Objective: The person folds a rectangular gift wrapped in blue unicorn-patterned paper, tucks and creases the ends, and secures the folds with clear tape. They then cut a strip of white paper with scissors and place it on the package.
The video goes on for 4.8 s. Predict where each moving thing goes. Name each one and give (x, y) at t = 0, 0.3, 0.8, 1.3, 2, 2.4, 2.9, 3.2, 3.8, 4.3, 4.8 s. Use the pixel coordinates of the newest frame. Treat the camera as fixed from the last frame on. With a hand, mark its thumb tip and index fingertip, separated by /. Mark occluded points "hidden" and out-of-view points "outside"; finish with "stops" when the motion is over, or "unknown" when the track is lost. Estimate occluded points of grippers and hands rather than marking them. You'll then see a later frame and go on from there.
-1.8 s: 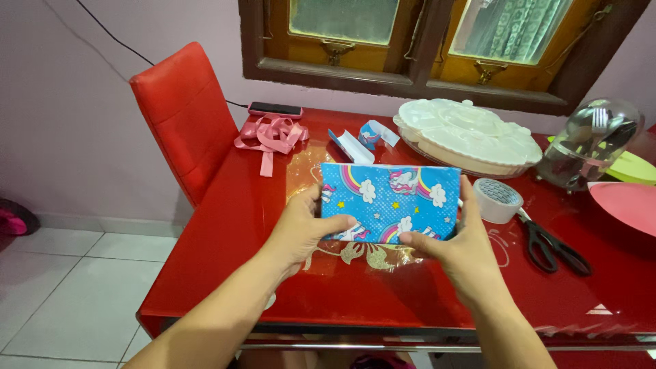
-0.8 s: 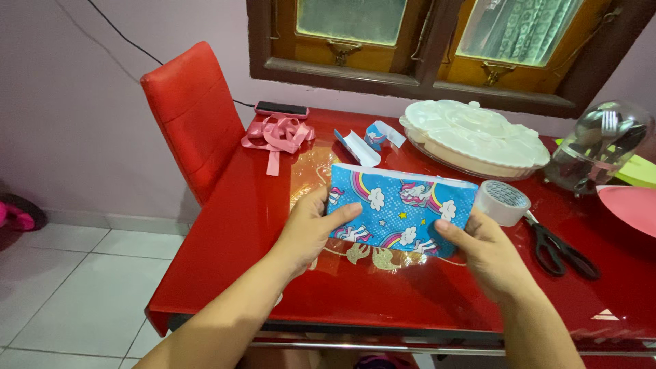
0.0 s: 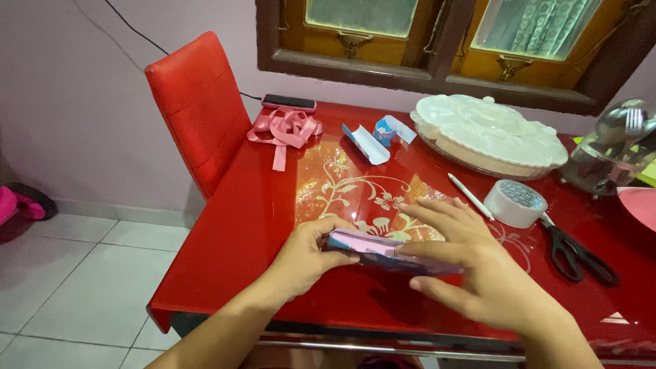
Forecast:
gift wrapped in blue unicorn paper: (390, 253) (377, 251) (377, 250) (391, 246) (378, 250) (396, 243) (392, 241) (390, 237) (388, 241) (384, 240) (383, 239)
left hand: (356, 259)/(363, 239) (359, 254)/(364, 236) (355, 250)/(358, 224) (353, 248)/(354, 227) (353, 249)/(355, 217) (347, 245)/(347, 205) (336, 228)/(328, 213) (335, 229)/(333, 212) (334, 239)/(339, 217) (334, 239)/(341, 222) (339, 239)/(347, 224)
right hand: (420, 290)/(402, 254) (391, 274)/(386, 250) (381, 268)/(371, 240) (419, 260)/(414, 235) (362, 263)/(354, 229) (475, 241)/(478, 200) (440, 274)/(465, 230) (440, 268)/(458, 224) (436, 287)/(458, 227) (440, 283)/(439, 236) (437, 258)/(429, 239)

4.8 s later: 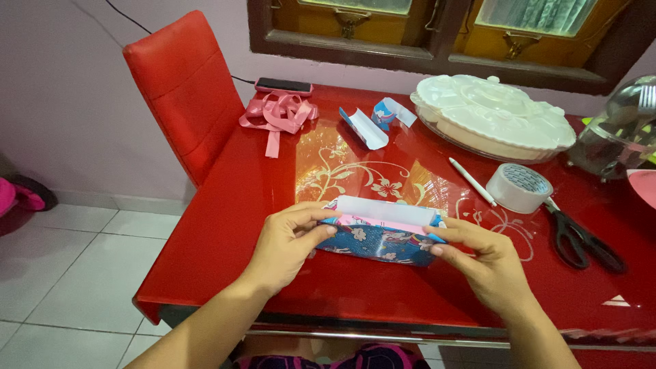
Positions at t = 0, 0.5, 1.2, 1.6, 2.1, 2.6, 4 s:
left hand: (333, 233)/(342, 216) (336, 228)/(345, 219) (343, 224)/(349, 221) (343, 218)/(346, 222) (332, 209)/(342, 209) (329, 208)/(330, 213) (337, 203)/(335, 205)
right hand: (437, 251)/(429, 231) (436, 245)/(426, 231) (430, 232)/(423, 225) (426, 228)/(419, 221) (451, 224)/(439, 221) (444, 226)/(440, 232) (431, 220)/(438, 229)

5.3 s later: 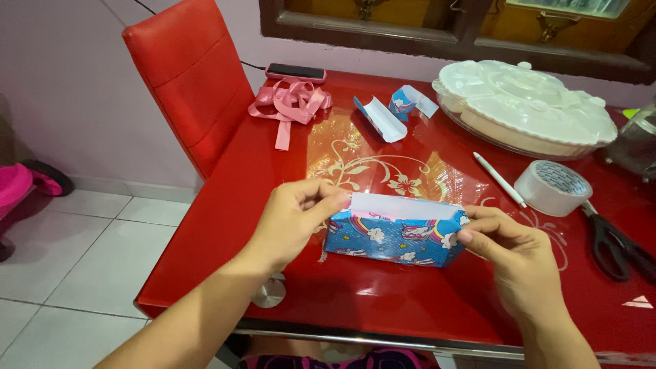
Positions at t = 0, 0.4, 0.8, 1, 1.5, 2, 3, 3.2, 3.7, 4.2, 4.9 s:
left hand: (347, 200)/(346, 208) (352, 215)/(344, 221) (364, 209)/(356, 189) (373, 214)/(367, 199) (372, 212)/(375, 201) (369, 210)/(376, 209) (368, 213)/(378, 211) (367, 208)/(378, 206) (368, 209)/(380, 204) (361, 206)/(382, 182) (361, 231)/(363, 207)
right hand: (465, 235)/(459, 232) (465, 230)/(459, 232) (457, 225)/(469, 219) (455, 222)/(473, 202) (426, 222)/(428, 205) (435, 218)/(424, 215) (437, 227)/(419, 214) (435, 221)/(417, 210) (404, 237)/(404, 215) (402, 233)/(401, 216) (409, 234)/(407, 216)

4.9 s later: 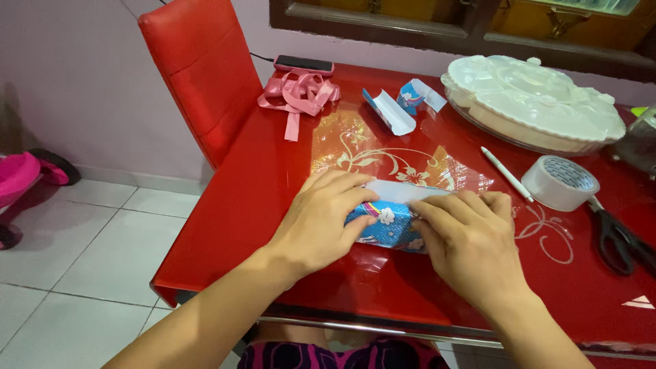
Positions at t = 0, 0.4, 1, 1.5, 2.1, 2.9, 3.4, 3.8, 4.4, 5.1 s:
gift wrapped in blue unicorn paper: (400, 217) (400, 218) (406, 223) (408, 222) (408, 224) (403, 225) stops
left hand: (371, 221)/(373, 197) (370, 219)/(372, 200) (369, 223)/(371, 203) (371, 223)/(372, 204) (372, 221)/(367, 175) (372, 219)/(371, 205) (381, 224)/(388, 196) (382, 224)/(395, 203) (384, 222)/(398, 208) (360, 219)/(376, 208)
right hand: (418, 225)/(417, 207) (430, 232)/(432, 210) (449, 242)/(444, 189) (446, 234)/(448, 213) (447, 232)/(448, 215) (439, 231)/(430, 210) (437, 231)/(434, 214) (447, 238)/(442, 192) (451, 234)/(437, 213) (458, 236)/(442, 218)

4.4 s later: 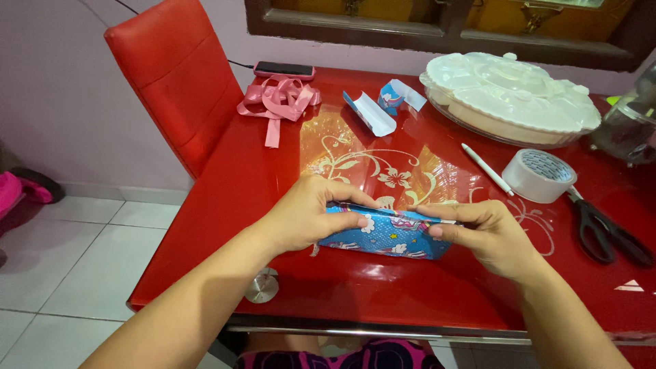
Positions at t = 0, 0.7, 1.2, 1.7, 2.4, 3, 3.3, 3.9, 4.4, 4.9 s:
gift wrapped in blue unicorn paper: (385, 231) (385, 230) (384, 230) (384, 230) (384, 232) (386, 231) (387, 232) (387, 231) (388, 232) (433, 236)
left hand: (365, 224)/(378, 208) (342, 222)/(358, 210) (340, 221)/(359, 210) (334, 223)/(360, 214) (388, 231)/(387, 210) (401, 229)/(407, 210) (401, 230)/(408, 210) (401, 230)/(408, 210) (417, 231)/(415, 213) (456, 233)/(452, 220)
right hand: (434, 232)/(420, 211) (441, 234)/(424, 216) (441, 234)/(425, 217) (440, 240)/(424, 217) (433, 237)/(422, 217) (442, 230)/(436, 216) (443, 228)/(440, 216) (440, 231)/(439, 217) (442, 230)/(440, 206) (646, 293)/(646, 273)

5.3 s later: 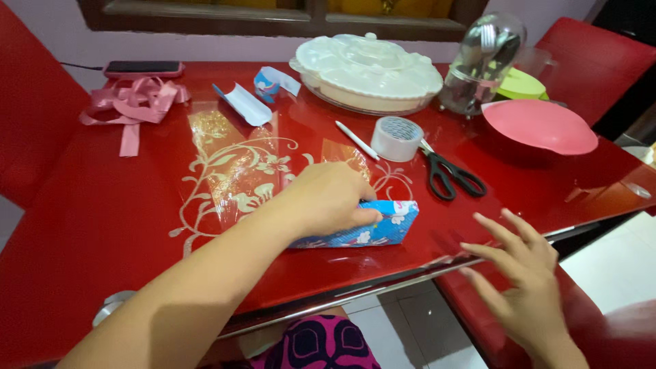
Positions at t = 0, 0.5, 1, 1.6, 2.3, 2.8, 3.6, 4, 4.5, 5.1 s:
small piece of clear tape: (443, 260) (443, 260) (453, 273) (393, 223) (389, 220) (389, 218) (393, 218) (396, 216) stops
right hand: (468, 274)/(467, 248) (444, 263)/(445, 254) (470, 276)/(475, 274) (398, 229)/(409, 225) (395, 224)/(406, 223) (393, 218)/(407, 226) (389, 218)/(408, 225) (398, 217)/(409, 223) (399, 218)/(432, 214) (405, 218)/(429, 197)

